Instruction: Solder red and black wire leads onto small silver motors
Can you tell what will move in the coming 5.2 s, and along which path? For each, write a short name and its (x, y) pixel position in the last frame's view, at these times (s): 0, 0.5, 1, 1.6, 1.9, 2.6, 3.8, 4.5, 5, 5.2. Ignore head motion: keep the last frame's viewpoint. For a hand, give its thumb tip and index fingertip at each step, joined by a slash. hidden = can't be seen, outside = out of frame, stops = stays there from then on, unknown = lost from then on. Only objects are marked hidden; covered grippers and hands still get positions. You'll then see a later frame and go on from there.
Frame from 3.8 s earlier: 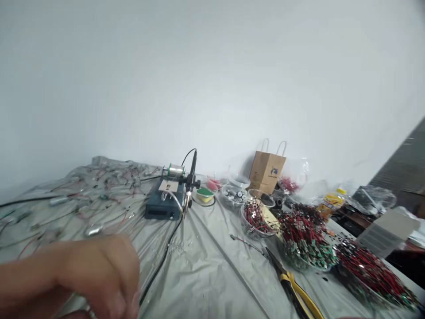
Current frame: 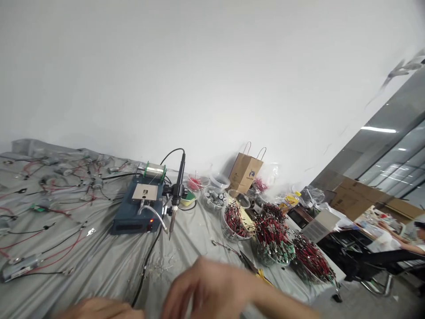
small silver motor: hidden hidden (147, 289) (141, 271) (145, 251) (148, 247) (154, 244) (159, 243) stops
short red wire lead: hidden hidden hidden (198, 192) (184, 213) (177, 228) (177, 231) stops

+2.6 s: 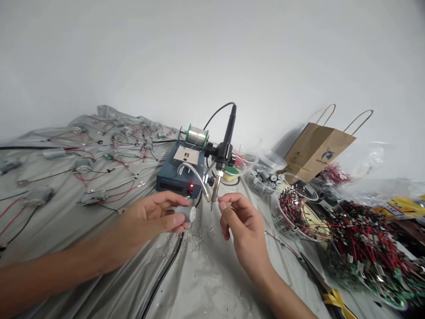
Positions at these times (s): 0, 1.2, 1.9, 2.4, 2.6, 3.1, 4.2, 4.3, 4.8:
small silver motor: (186, 214) (192, 212) (198, 213) stops
short red wire lead: (220, 201) (219, 205) (219, 207) (220, 207) stops
left hand: (187, 213)/(187, 204) (196, 215)/(195, 202) (201, 216)/(199, 204) stops

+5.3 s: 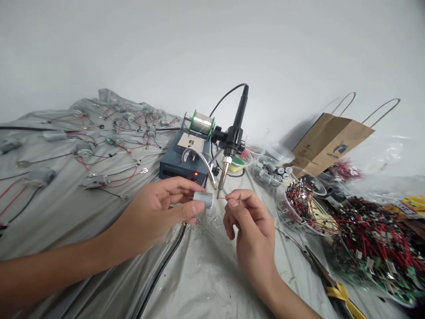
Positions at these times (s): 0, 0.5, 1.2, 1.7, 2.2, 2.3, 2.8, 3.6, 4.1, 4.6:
small silver motor: (203, 199) (202, 200) (199, 200) (197, 200) (197, 200) (196, 200) (194, 202) (194, 217) stops
short red wire lead: (224, 198) (224, 199) (219, 200) (216, 203) (216, 203) (216, 203) (214, 203) (218, 220) (219, 223) (220, 226)
black and red wire lead with connector: hidden hidden hidden hidden hidden hidden hidden hidden (313, 177) (329, 173)
left hand: (207, 202)/(204, 191) (207, 202)/(204, 192) (203, 199)/(202, 193) (199, 202)/(197, 191) (197, 203)/(195, 191) (197, 203)/(195, 192) (195, 201)/(192, 195) (193, 213)/(194, 205) (191, 215)/(194, 205) (189, 215)/(196, 201)
right hand: (231, 196)/(227, 202) (231, 195)/(227, 201) (227, 198)/(224, 204) (224, 202)/(220, 210) (223, 202)/(220, 211) (222, 201)/(220, 211) (220, 202)/(218, 211) (293, 171)/(294, 170) (311, 176)/(311, 174) (348, 148)/(342, 148)

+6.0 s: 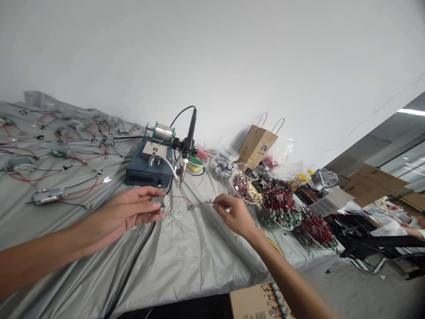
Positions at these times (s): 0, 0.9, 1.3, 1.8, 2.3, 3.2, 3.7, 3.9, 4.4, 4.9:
small silver motor: (158, 203) (165, 195) (167, 196) (167, 192) (169, 189) stops
black and red wire lead with connector: (205, 204) (205, 188) (204, 192) (204, 191) (195, 191) (194, 193) stops
left hand: (163, 202)/(164, 193) (169, 189)/(167, 186) (173, 196)/(170, 191) (171, 187)/(168, 185) (171, 191)/(170, 183) stops
right hand: (216, 206)/(212, 208) (206, 171)/(206, 172) (206, 180)/(205, 180) (204, 184)/(202, 185) (197, 188)/(195, 187) (193, 189)/(191, 189) stops

